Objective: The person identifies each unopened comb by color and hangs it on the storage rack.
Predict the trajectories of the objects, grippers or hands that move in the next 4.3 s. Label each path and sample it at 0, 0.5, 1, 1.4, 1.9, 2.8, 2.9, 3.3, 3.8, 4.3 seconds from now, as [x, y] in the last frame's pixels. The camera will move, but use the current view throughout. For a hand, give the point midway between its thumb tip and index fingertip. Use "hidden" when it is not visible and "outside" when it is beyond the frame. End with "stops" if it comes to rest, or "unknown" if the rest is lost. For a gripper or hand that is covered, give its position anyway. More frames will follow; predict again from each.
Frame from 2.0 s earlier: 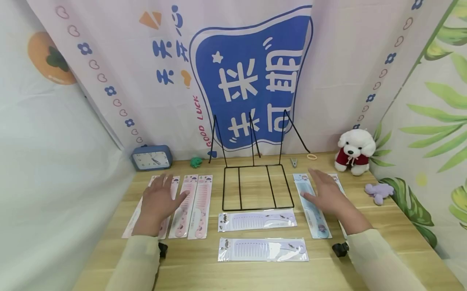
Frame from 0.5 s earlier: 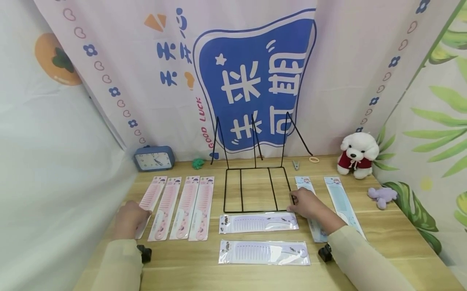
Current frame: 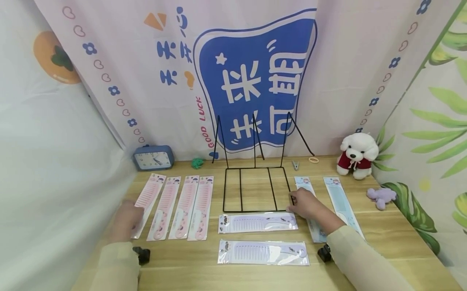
packaged pink comb: [146, 205] [155, 180] [185, 183] [194, 186] [193, 184] [210, 156] [210, 154] [217, 152] [219, 148] [219, 148]
left hand: [131, 207] [140, 184] [170, 189] [177, 191] [177, 186] [193, 161] [195, 160] [204, 161] stops

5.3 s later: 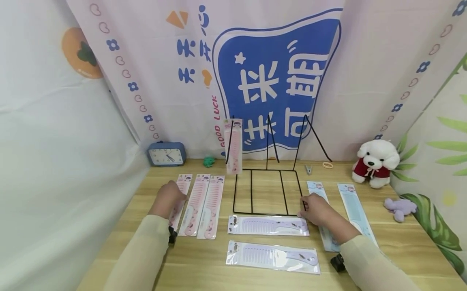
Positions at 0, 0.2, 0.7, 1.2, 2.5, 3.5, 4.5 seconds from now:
packaged pink comb: [178, 205] [175, 204] [171, 202] [172, 178] [217, 188] [231, 157] [234, 152]
left hand: [173, 192] [166, 199] [161, 195] [162, 171] [206, 184] [218, 157] [219, 156]

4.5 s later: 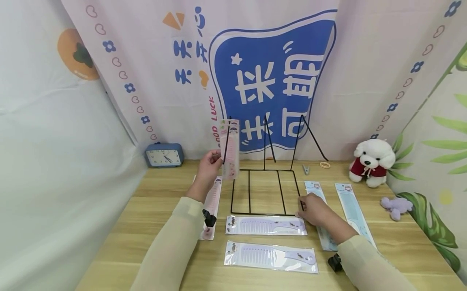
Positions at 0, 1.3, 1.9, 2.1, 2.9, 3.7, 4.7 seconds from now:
packaged pink comb: hidden [184, 204] [178, 192] [187, 185] [209, 187] [219, 168] [229, 158]
left hand: [217, 157] [171, 202] [168, 187] [176, 184] [196, 188] [208, 166] [220, 164]

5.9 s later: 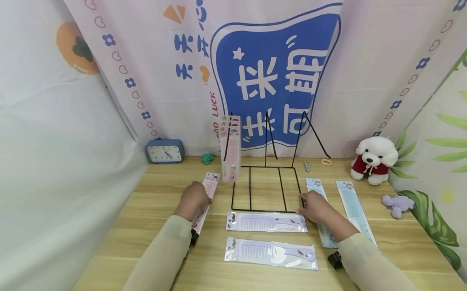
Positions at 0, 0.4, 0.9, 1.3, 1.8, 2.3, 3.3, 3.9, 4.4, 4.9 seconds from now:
packaged pink comb: [205, 202] [197, 199] [193, 185] [199, 186] [213, 186] [214, 186] [225, 169] [230, 162] stops
left hand: [197, 195] [185, 188] [184, 178] [188, 183] [199, 184] [201, 181] [214, 166] [218, 163] [218, 165] [212, 174]

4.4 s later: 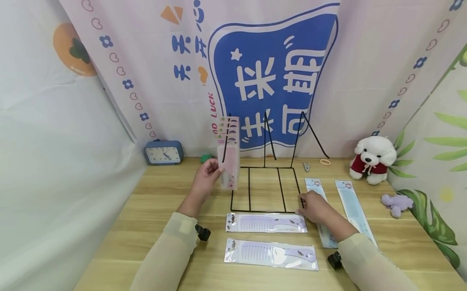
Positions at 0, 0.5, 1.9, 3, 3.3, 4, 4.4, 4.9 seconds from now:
packaged blue comb: [355, 212] [355, 212] [355, 212] [355, 212] [355, 212] [354, 214] [352, 211] [356, 184]
left hand: [217, 166] [211, 175] [228, 201] stops
right hand: [291, 203] [291, 203] [291, 203] [296, 201] [321, 200] [350, 213] [351, 207] [354, 187]

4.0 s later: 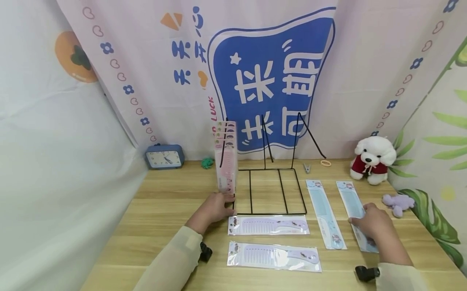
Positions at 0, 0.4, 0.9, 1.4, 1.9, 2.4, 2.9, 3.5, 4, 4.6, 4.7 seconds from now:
packaged blue comb: [356, 214] [354, 212] [356, 184] [349, 180] [291, 191] [282, 194] [272, 169] [264, 152] [264, 150] [261, 147] [261, 147]
right hand: [352, 214] [353, 207] [355, 188] [338, 189] [296, 198] [286, 198] [274, 175] [266, 158] [266, 155] [289, 174] [296, 182]

